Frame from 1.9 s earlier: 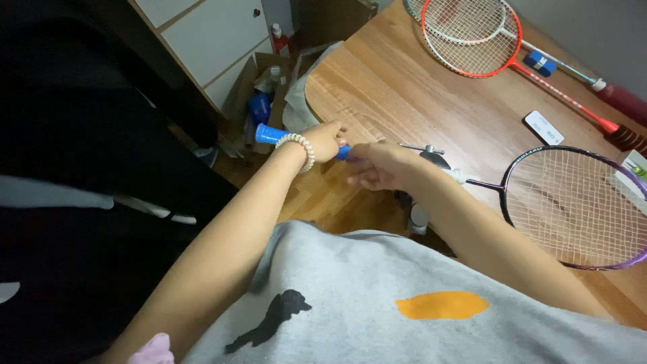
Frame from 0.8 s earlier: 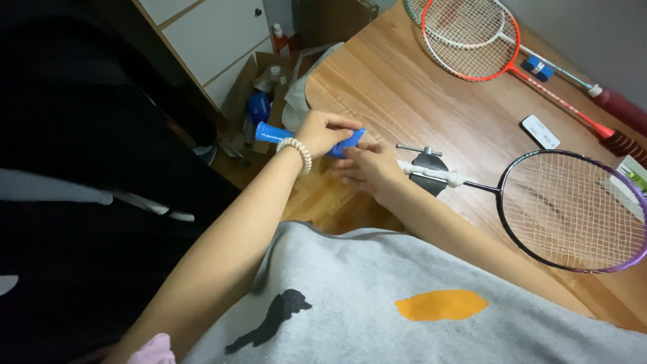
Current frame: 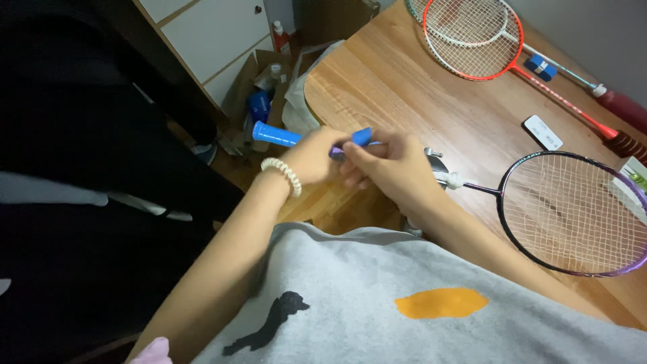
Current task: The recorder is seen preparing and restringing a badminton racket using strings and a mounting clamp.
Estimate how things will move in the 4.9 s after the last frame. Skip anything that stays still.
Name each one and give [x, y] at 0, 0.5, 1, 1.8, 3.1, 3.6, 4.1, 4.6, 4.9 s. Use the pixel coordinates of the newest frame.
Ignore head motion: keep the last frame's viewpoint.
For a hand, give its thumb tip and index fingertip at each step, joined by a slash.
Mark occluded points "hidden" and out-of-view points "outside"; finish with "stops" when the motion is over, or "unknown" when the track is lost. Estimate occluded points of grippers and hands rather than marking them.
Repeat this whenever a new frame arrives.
blue grip tape: [359, 138] [325, 180] [320, 182] [319, 151] [332, 144] [328, 163] [323, 173] [329, 174] [330, 172]
left hand: [346, 161]/[350, 162] [343, 228]/[341, 232] [315, 211]/[336, 224] [309, 174]/[309, 168] [312, 139]/[320, 147] [322, 162]/[329, 173] [312, 187]/[317, 178] [259, 208]/[271, 203] [261, 234]/[277, 235]
right hand: [347, 146]/[346, 154] [411, 111]/[406, 120] [394, 103]/[389, 110] [425, 75]/[412, 93] [347, 115]/[338, 122] [323, 199]/[324, 202] [320, 216]/[322, 211] [329, 218]/[332, 211] [333, 220]/[335, 213]

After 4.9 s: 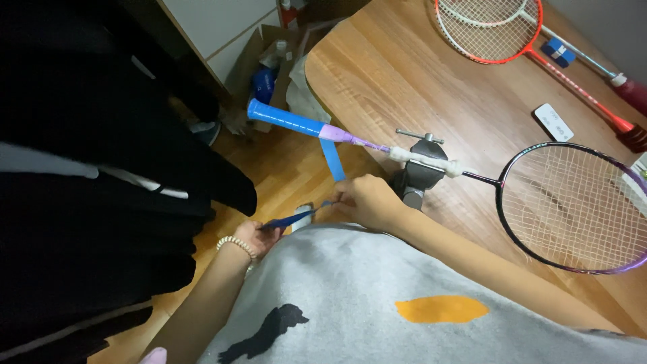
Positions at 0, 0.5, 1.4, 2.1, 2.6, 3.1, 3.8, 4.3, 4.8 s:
blue grip tape: [333, 162] [326, 161] [321, 141] [317, 117] [307, 135] [314, 148] [304, 181] [299, 141] [306, 147]
left hand: [260, 222]/[276, 224] [310, 174]/[308, 185] [320, 150]/[322, 154] [315, 134]/[316, 130] [302, 125]/[321, 141] [306, 171]/[315, 168] [297, 139]/[304, 137] [300, 150]/[306, 150] [305, 164]/[312, 167]
right hand: [336, 210]/[338, 203] [330, 207]/[332, 200] [345, 125]/[340, 123] [331, 100]/[335, 94] [322, 138]/[320, 130] [322, 164]/[327, 150] [333, 221]/[330, 218] [332, 195]/[343, 170] [311, 107]/[326, 118]

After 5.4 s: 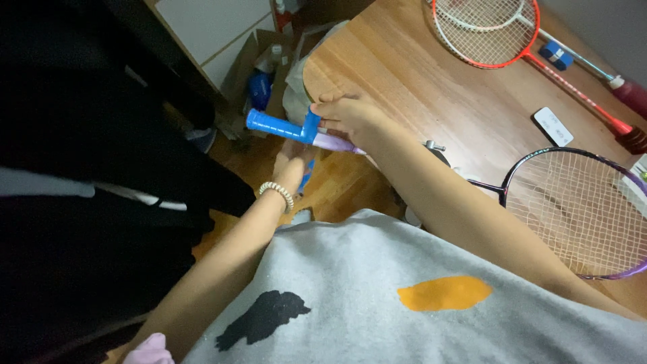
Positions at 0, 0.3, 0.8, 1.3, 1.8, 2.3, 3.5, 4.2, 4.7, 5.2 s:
blue grip tape: [310, 125] [321, 126] [312, 166] [354, 162] [319, 171] [294, 145] [312, 123] [309, 155] [311, 150] [312, 184]
left hand: [315, 148]/[311, 138] [301, 130]/[321, 145] [311, 155]/[321, 160] [305, 165]/[312, 158] [289, 151]/[291, 146] [289, 153]/[293, 149] [299, 165]/[312, 148] [306, 170]/[314, 171] [315, 173]/[317, 174] [317, 236]/[313, 227]
right hand: [316, 106]/[322, 99] [332, 98]/[332, 89] [342, 167]/[330, 164] [539, 71]/[535, 56] [388, 191]/[377, 180] [339, 189]/[343, 187] [321, 117]/[319, 106] [320, 183]/[315, 179] [320, 198]/[314, 190] [338, 144]/[318, 151]

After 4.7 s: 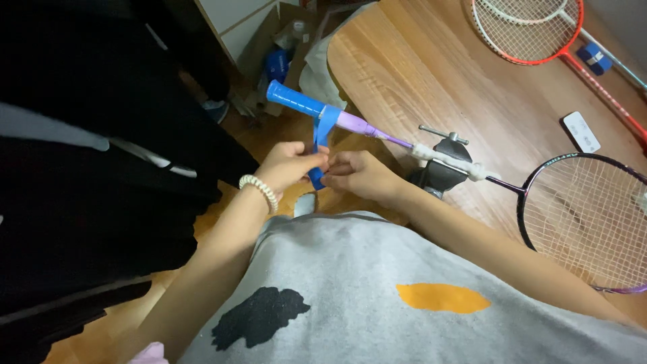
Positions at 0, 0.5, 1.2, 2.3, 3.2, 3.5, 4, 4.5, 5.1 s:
blue grip tape: [322, 131] [320, 168] [325, 137] [310, 106] [305, 105] [311, 129] [329, 128] [327, 142] [323, 171]
left hand: [325, 156]/[326, 158] [320, 220]/[317, 211] [319, 145]/[332, 154] [303, 93]/[304, 99] [298, 90]/[319, 115] [301, 114]/[311, 136] [330, 141]/[316, 141] [324, 167]/[325, 164] [302, 147]/[321, 153]
right hand: [328, 182]/[321, 174] [350, 128]/[329, 133] [322, 201]/[313, 201] [322, 137]/[315, 132] [300, 85]/[309, 67] [309, 148]/[309, 127] [314, 185]/[312, 179] [337, 152]/[324, 157] [319, 214]/[310, 223]

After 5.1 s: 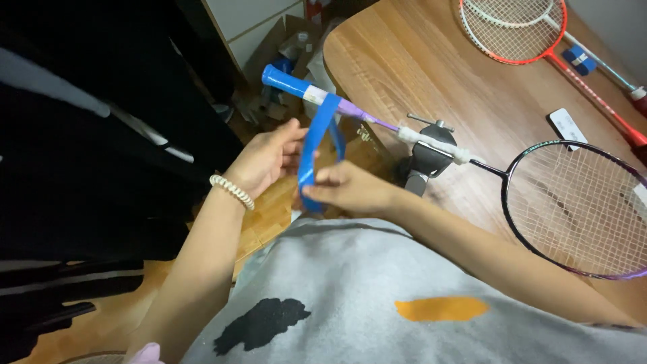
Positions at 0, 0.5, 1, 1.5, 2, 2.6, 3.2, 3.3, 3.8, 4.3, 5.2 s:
blue grip tape: [311, 152] [300, 156] [301, 136] [281, 111] [285, 77] [299, 97] [312, 112] [310, 126] [288, 128] [308, 128] [304, 114]
left hand: [293, 128]/[311, 137] [298, 201]/[301, 199] [293, 145]/[301, 149] [280, 141]/[266, 121] [283, 86]/[267, 71] [283, 105]/[295, 106] [295, 140]/[305, 139] [291, 165]/[301, 165] [287, 96]/[298, 103] [289, 164]/[289, 160] [296, 74]/[314, 86]
right hand: [305, 192]/[297, 203] [347, 131]/[335, 127] [299, 173]/[289, 157] [319, 83]/[320, 79] [290, 60]/[297, 54] [306, 94]/[302, 80] [338, 82]/[311, 67] [338, 68]/[316, 63] [294, 140]/[278, 137] [320, 94]/[307, 90] [300, 142]/[297, 142]

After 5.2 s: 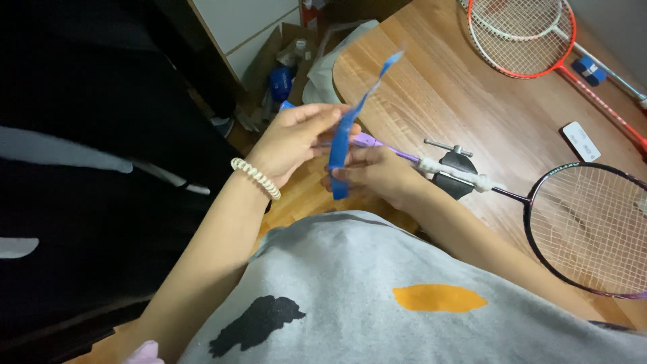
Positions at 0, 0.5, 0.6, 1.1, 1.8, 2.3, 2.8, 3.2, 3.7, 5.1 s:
blue grip tape: [340, 147] [321, 162] [317, 150] [311, 121] [319, 111] [317, 130] [334, 146] [338, 159] [342, 167] [317, 174]
left hand: [335, 112]/[350, 120] [321, 166]/[323, 160] [317, 171]/[321, 164] [298, 101]/[295, 85] [332, 93]/[325, 79] [312, 121]/[310, 116] [335, 150]/[338, 140] [316, 183]/[329, 175] [328, 178]/[338, 185] [309, 137]/[321, 144]
right hand: [336, 173]/[331, 171] [348, 147]/[335, 141] [344, 157]/[331, 151] [348, 171]/[346, 166] [345, 120]/[339, 126] [304, 151]/[299, 146] [332, 138]/[312, 137] [341, 147]/[330, 157] [364, 134]/[334, 127] [319, 195]/[313, 199]

